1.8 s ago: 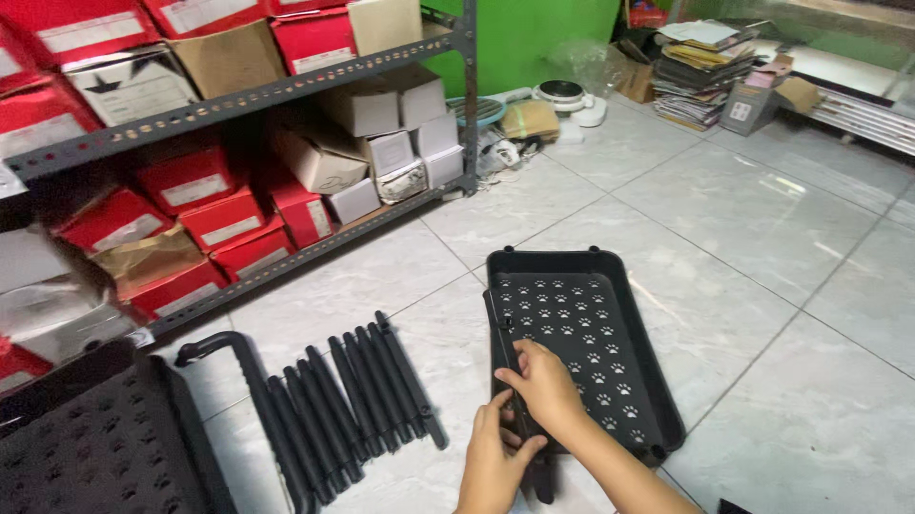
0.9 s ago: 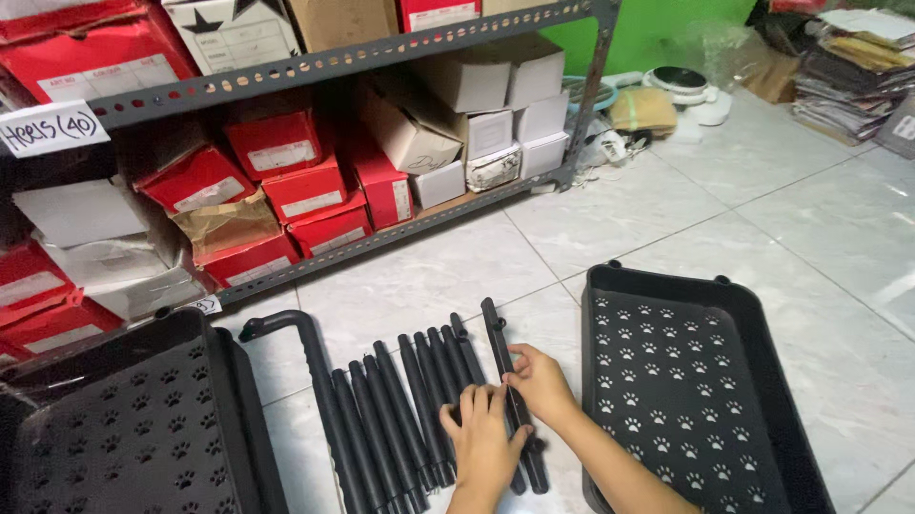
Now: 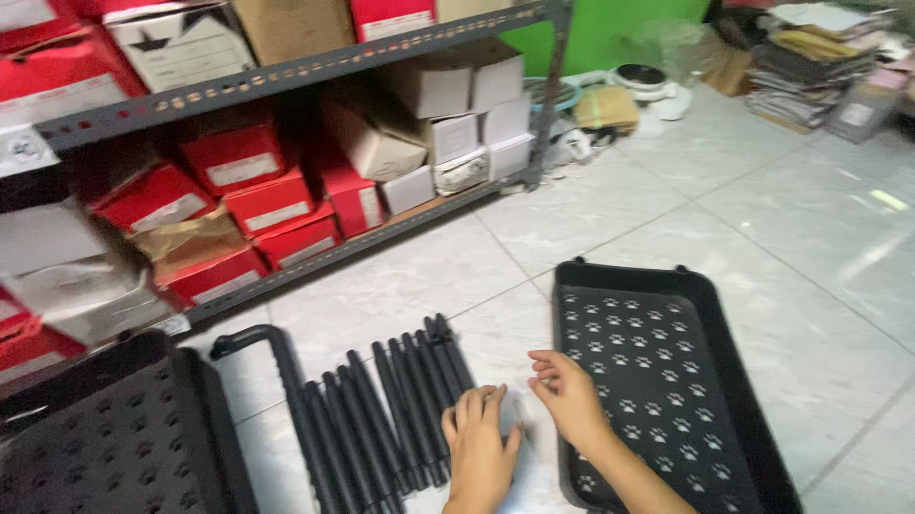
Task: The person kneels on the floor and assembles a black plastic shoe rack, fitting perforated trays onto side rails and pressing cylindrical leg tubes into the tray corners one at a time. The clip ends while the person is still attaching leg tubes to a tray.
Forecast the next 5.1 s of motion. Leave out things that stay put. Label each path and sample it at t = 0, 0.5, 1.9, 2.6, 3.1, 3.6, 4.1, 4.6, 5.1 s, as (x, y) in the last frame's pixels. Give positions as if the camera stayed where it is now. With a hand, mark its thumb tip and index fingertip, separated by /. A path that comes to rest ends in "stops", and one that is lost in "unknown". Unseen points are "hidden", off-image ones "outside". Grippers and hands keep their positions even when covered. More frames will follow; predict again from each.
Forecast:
black paw-print tray: (658, 393) (632, 391) (482, 394) outside outside outside outside outside outside
stack of black paw-print trays: (107, 450) (107, 450) (107, 450) (107, 450) (107, 450) (107, 450) outside outside outside
left hand: (518, 431)/(501, 389) (582, 459)/(583, 405) outside/(418, 473) outside outside outside outside outside outside
right hand: (529, 382)/(530, 354) (724, 466)/(737, 418) (605, 483)/(604, 457) outside outside outside/(212, 505) outside/(215, 503) (221, 494)/(198, 503) (252, 465)/(211, 488)

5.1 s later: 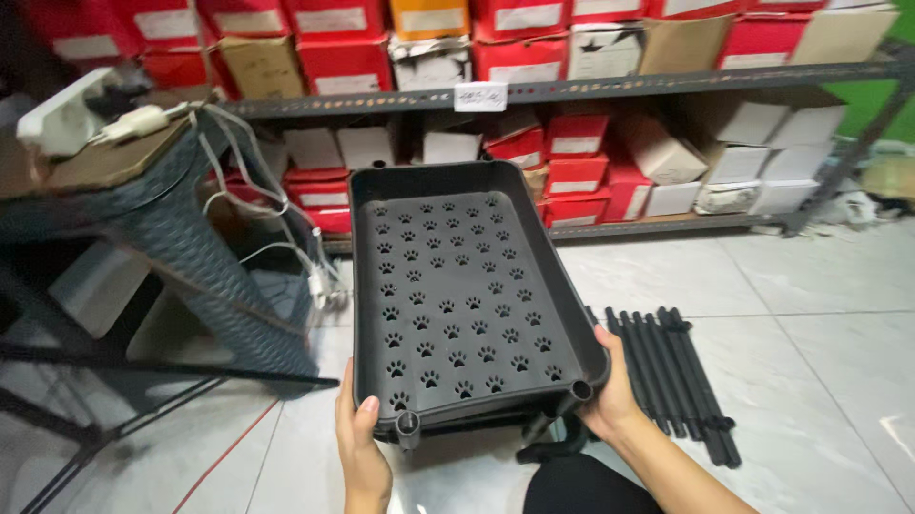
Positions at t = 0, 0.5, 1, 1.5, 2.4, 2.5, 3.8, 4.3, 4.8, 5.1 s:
black paw-print tray: (460, 293) (717, 294) outside outside outside outside outside outside outside outside
stack of black paw-print trays: (479, 421) (679, 442) outside outside outside outside outside outside outside outside
left hand: (368, 400)/(356, 360) (596, 379)/(567, 332) (837, 428)/(805, 388) (904, 447)/(868, 419) outside outside outside outside/(863, 377) (906, 413)/(883, 402) outside/(914, 410)
right hand: (602, 328)/(554, 335) outside/(825, 374) outside outside outside outside outside outside outside outside

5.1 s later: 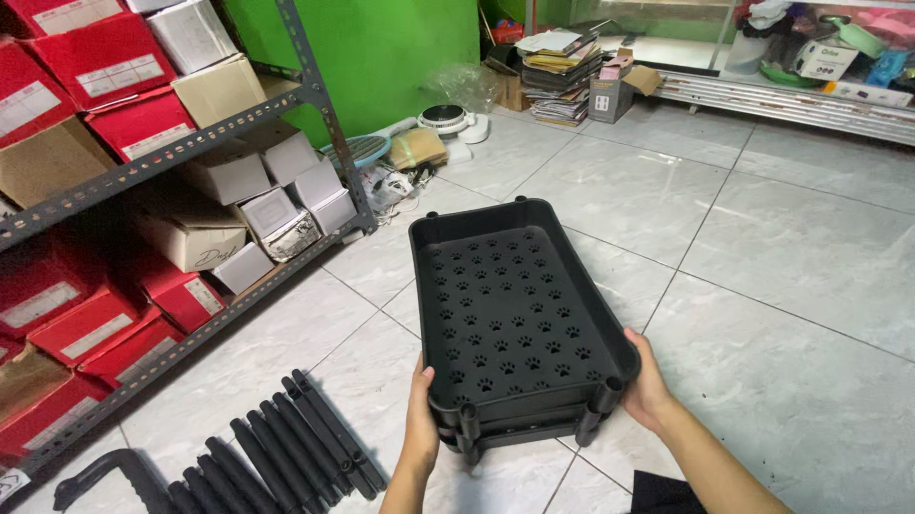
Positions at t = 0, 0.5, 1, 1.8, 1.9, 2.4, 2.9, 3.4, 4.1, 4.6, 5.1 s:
black side rail with pegs: (340, 430) (340, 430) (317, 416) (308, 439) (304, 441) (282, 435) (290, 441) (302, 437) stops
black side rail with pegs: (329, 435) (329, 435) (302, 425) (296, 446) (293, 448) (274, 446) (279, 450) (289, 442) stops
bunch of black leg tubes: (260, 464) (260, 464) (266, 480) (257, 487) (250, 493) (235, 493) (232, 499) (227, 499) (226, 478) stops
black curved handle bar: (149, 493) (149, 493) outside outside outside outside stops
left hand: (425, 368)/(431, 347) (305, 403)/(294, 384) outside/(179, 503) outside/(182, 510) outside/(180, 512) outside/(211, 490) outside/(238, 503) outside/(228, 494) outside/(213, 481) (349, 414)/(318, 371) (472, 413)/(452, 355)
right hand: (632, 331)/(592, 337) (510, 320)/(523, 269) (299, 466)/(311, 408) (283, 476)/(303, 420) (282, 474)/(301, 417) (258, 507)/(253, 454) outside/(243, 488) outside/(243, 488) outside/(231, 466) (365, 405)/(359, 335) (539, 393)/(532, 335)

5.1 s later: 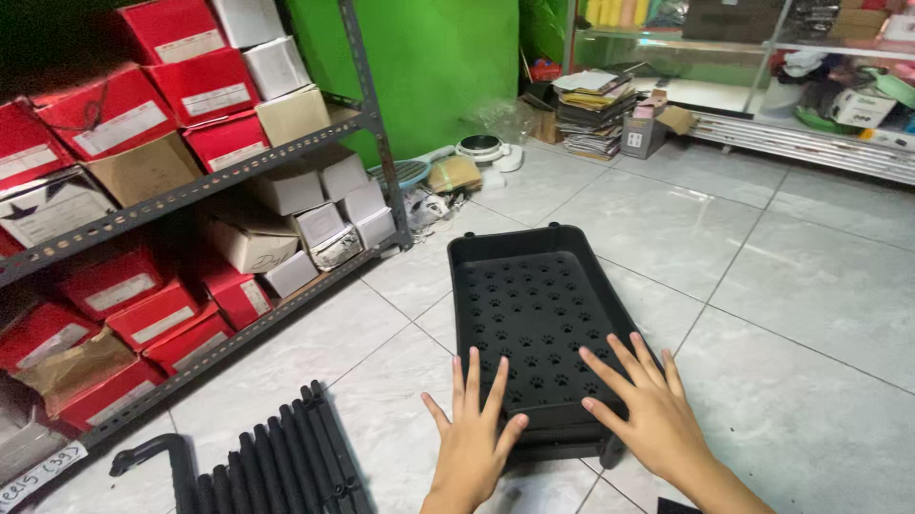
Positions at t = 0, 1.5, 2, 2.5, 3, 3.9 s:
black paw-print tray: (540, 326) (550, 323) (638, 305) (791, 319) (842, 331) (847, 311)
stack of black paw-print trays: (550, 443) (568, 441) (646, 424) (779, 439) (820, 441) (749, 360)
left hand: (521, 416)/(502, 361) (497, 400)/(479, 378) (572, 373)/(556, 350) (706, 367)/(687, 340) (753, 365)/(725, 340) (774, 350)/(747, 311)
right hand: (584, 403)/(579, 347) (663, 380)/(641, 381) (757, 383)/(742, 374) outside/(905, 420) outside outside

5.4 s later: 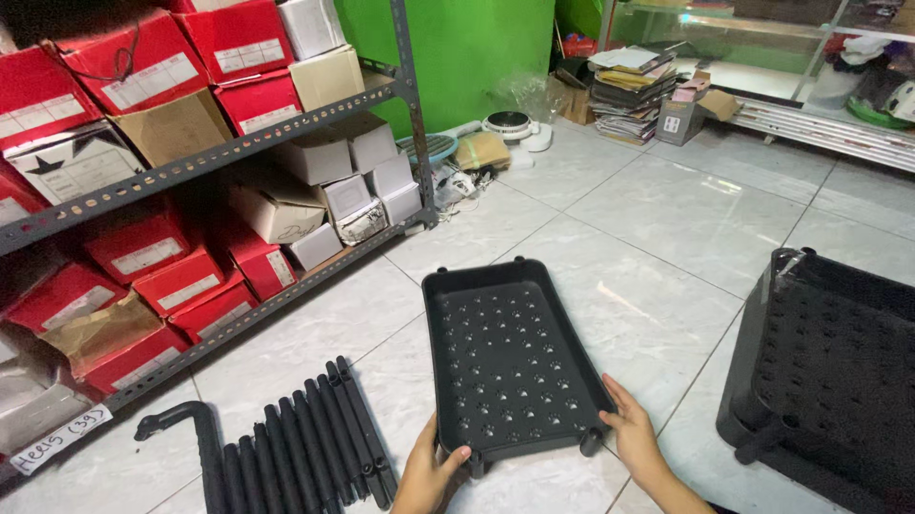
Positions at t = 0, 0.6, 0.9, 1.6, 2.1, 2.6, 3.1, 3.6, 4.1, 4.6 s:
black side rail with pegs: (369, 431) (369, 431) (369, 431) (358, 430) (363, 429) (369, 429) (422, 437) (481, 450) (499, 491) (510, 499)
left hand: (468, 451)/(443, 407) (454, 450)/(419, 407) (394, 458)/(367, 421) (350, 477)/(354, 448) (361, 466)/(359, 446) (344, 432)/(338, 419) (384, 427)/(363, 411) (422, 450)/(416, 430) (442, 484)/(429, 463) (458, 493)/(442, 477)
right hand: (602, 416)/(603, 377) (597, 413)/(603, 377) (506, 430)/(508, 385) (383, 484)/(378, 444) (376, 472)/(377, 452) (401, 484)/(394, 460) (498, 476)/(483, 456) (561, 451)/(543, 432) (535, 436)/(530, 429) (488, 469)/(478, 448)

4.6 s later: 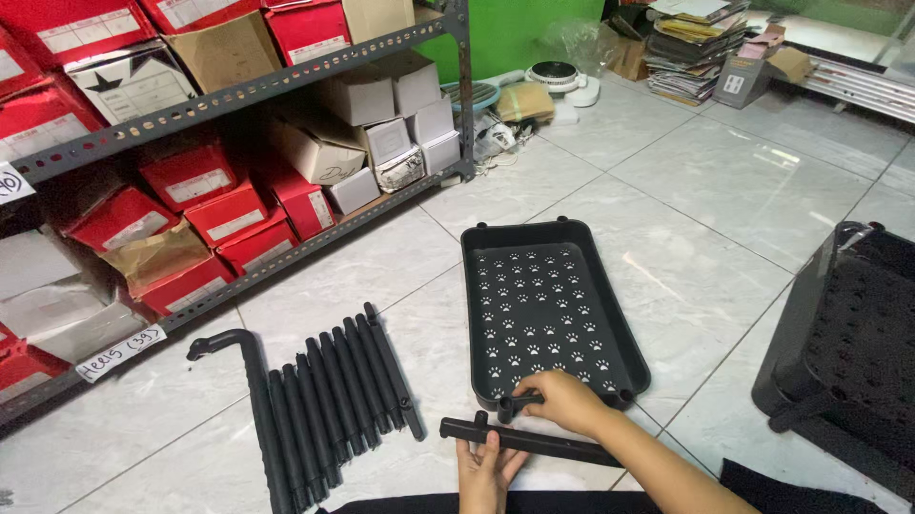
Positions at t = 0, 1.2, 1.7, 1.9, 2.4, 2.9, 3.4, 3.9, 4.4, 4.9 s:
black side rail with pegs: (540, 444) (589, 418) (596, 400) (595, 396) (591, 394) (609, 382) (590, 389) (585, 391) (570, 388) (578, 385)
black paw-print tray: (548, 314) (584, 298) (588, 304) (585, 302) (587, 301) (582, 305) (584, 304) (582, 303) (571, 303) (564, 300)
left hand: (493, 434)/(476, 419) (530, 406)/(512, 386) (537, 388)/(519, 365) (533, 385)/(514, 360) (531, 382)/(514, 364) (531, 382)/(519, 363) (531, 379)/(512, 358) (524, 378)/(505, 357) (594, 384)/(582, 367) (590, 379)/(580, 360)
right hand: (527, 414)/(517, 394) (546, 332)/(537, 315) (544, 324)/(536, 306) (541, 325)/(534, 307) (540, 326)/(537, 309) (532, 326)/(525, 307) (538, 327)/(528, 305) (530, 328)/(522, 308) (524, 326)/(518, 307) (625, 322)/(613, 305)

